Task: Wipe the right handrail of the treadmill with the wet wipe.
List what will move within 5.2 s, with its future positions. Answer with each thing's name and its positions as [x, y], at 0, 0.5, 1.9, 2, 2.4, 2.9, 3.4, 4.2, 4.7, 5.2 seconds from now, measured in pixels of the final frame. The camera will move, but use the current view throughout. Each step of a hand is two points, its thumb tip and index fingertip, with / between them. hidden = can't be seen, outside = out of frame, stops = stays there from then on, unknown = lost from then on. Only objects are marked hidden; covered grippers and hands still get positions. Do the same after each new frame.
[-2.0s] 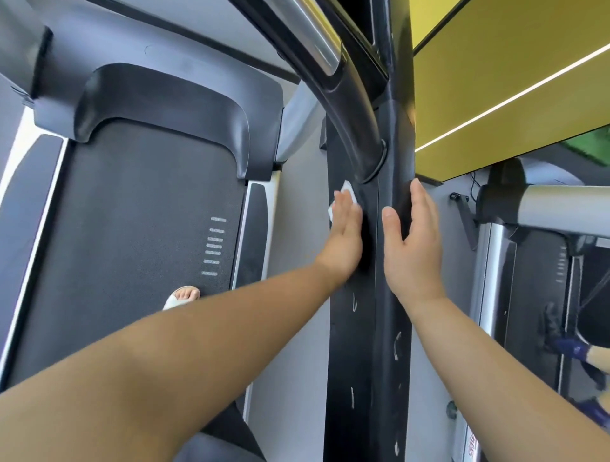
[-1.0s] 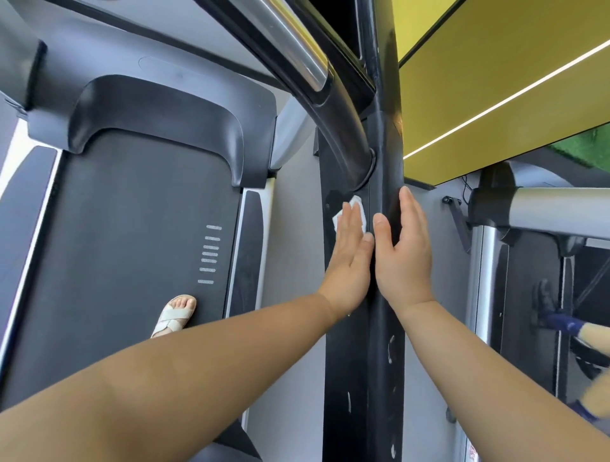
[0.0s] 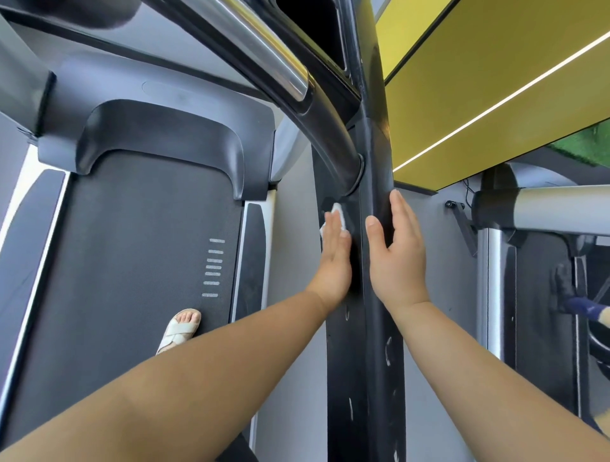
white wet wipe: [335, 217] [340, 209] [335, 262] [331, 265] [339, 273] [346, 292] [328, 306] [329, 307] [350, 323] [341, 324]
left hand: [349, 223]/[337, 203] [354, 219]/[342, 196] [350, 264]/[339, 247] [344, 265]/[336, 250] [354, 288]/[339, 259] [354, 315]/[343, 281] [345, 314]/[331, 292] [348, 316]/[330, 290] [371, 349]/[350, 305] [357, 348]/[343, 311]
right hand: [373, 217]/[395, 187] [373, 216]/[394, 187] [356, 263]/[386, 236] [357, 263]/[385, 237] [361, 261]/[379, 239] [365, 260]/[378, 241] [365, 259]/[377, 244] [367, 258]/[380, 242] [365, 259]/[375, 246] [364, 257]/[381, 240]

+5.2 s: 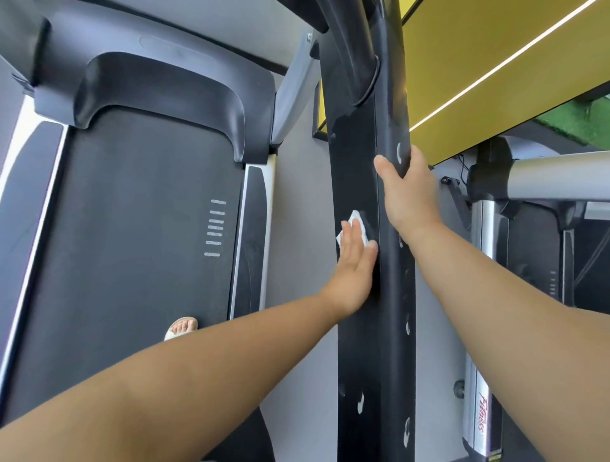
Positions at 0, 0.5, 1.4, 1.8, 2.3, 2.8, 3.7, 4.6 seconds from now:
white wet wipe: [354, 227] [349, 241] [364, 259] [363, 270] [346, 268] [347, 268] [358, 301] [365, 308]
left hand: [370, 244]/[355, 218] [368, 251]/[350, 227] [382, 280]/[362, 244] [371, 300]/[361, 260] [353, 266]/[338, 252] [353, 268]/[345, 255] [371, 329]/[360, 288] [379, 341]/[365, 296]
right hand: [378, 155]/[393, 149] [381, 225]/[392, 212] [383, 226]/[389, 220] [384, 226]/[390, 225] [384, 225]/[392, 216] [385, 223]/[389, 217] [385, 221]/[390, 222] [385, 222]/[390, 217]

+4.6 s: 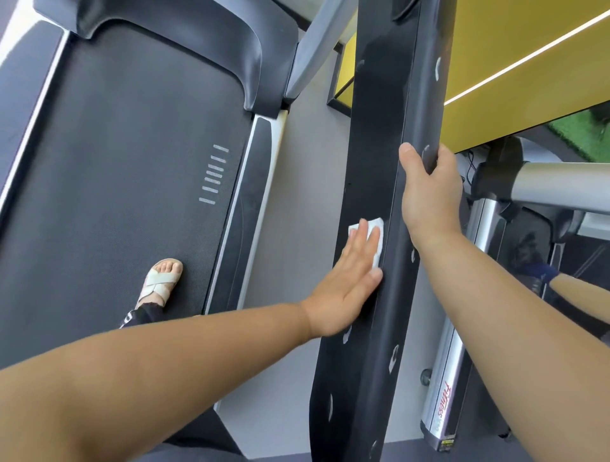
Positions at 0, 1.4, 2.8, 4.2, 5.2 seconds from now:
white wet wipe: [370, 236] [351, 227] [351, 237] [361, 266] [347, 266]
left hand: [380, 268]/[371, 226] [357, 238]/[351, 219] [362, 247]/[352, 229] [359, 273]/[353, 257] [354, 276]/[348, 246]
right hand: [408, 144]/[412, 147] [417, 136]/[415, 147] [388, 252]/[406, 225] [388, 251]/[399, 230] [389, 250]/[405, 227]

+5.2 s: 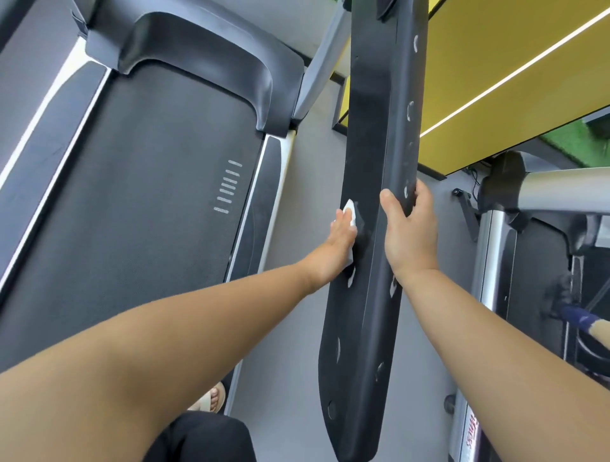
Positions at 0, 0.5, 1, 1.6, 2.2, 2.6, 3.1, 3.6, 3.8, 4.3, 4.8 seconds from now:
white wet wipe: [349, 219] [346, 224] [346, 249] [347, 261] [354, 255] [365, 221] [367, 244] [360, 275] [360, 228] [344, 252] [336, 285]
left hand: [355, 223]/[349, 204] [354, 222]/[348, 209] [355, 245]/[346, 230] [350, 264]/[346, 244] [363, 270]/[354, 239] [375, 234]/[367, 206] [375, 268]/[368, 231] [368, 299]/[362, 260] [371, 240]/[362, 214] [353, 268]/[345, 236] [343, 301]/[336, 268]
right hand: [384, 192]/[399, 177] [384, 191]/[396, 179] [386, 193]/[393, 180] [385, 192]/[395, 177] [386, 191]/[398, 175] [385, 191]/[397, 177] [385, 191]/[400, 177] [386, 190]/[396, 177] [385, 193]/[402, 183] [378, 271]/[407, 251] [379, 271]/[406, 253]

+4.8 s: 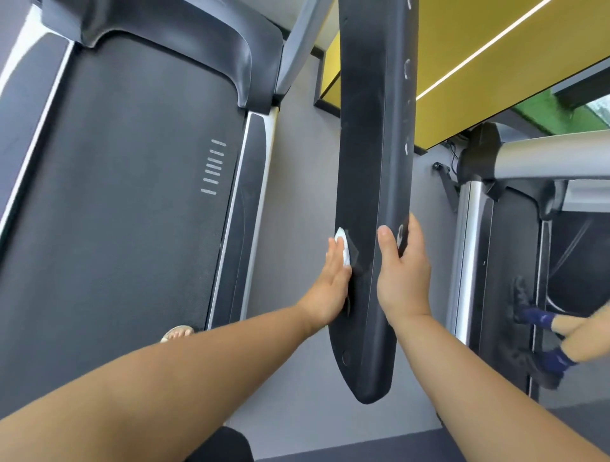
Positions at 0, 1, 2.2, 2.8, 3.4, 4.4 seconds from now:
white wet wipe: [342, 246] [341, 301] [347, 308] [350, 287] [357, 296] [349, 361]
left hand: [350, 260]/[341, 231] [350, 321]/[340, 285] [351, 315]/[344, 286] [342, 302]/[331, 279] [370, 311]/[375, 269] [350, 370]/[353, 336]
right hand: [385, 227]/[408, 210] [387, 225]/[405, 212] [389, 221]/[395, 210] [386, 223]/[391, 212] [386, 223]/[381, 213] [392, 274]/[386, 247]

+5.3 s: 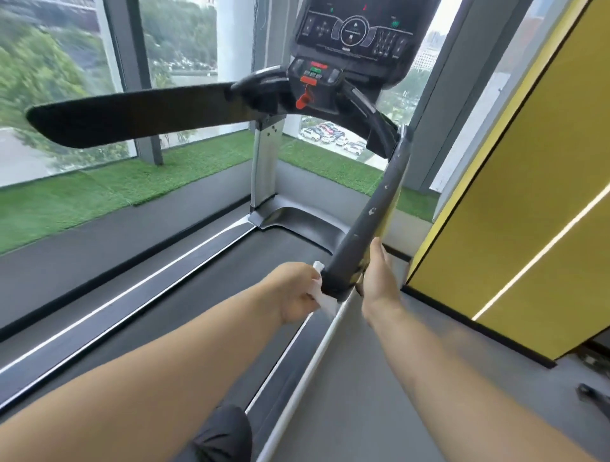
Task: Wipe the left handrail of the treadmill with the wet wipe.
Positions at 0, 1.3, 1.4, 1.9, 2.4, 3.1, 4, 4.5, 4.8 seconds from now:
white wet wipe: [321, 289] [339, 255] [336, 250] [355, 234] [358, 223] [332, 255] [364, 210] [359, 227] [365, 203]
left hand: [317, 285]/[323, 278] [323, 229]/[336, 231] [324, 234]/[338, 236] [315, 259]/[334, 253] [318, 259]/[335, 259] [308, 243]/[322, 238] [329, 221]/[344, 224] [330, 231]/[338, 235] [331, 232]/[337, 236]
right hand: [372, 231]/[370, 238] [347, 243]/[338, 236] [341, 251]/[338, 243] [367, 230]/[351, 226] [367, 228]/[356, 218] [344, 257]/[328, 256] [377, 207]/[364, 203] [371, 216]/[356, 217] [374, 205]/[363, 199]

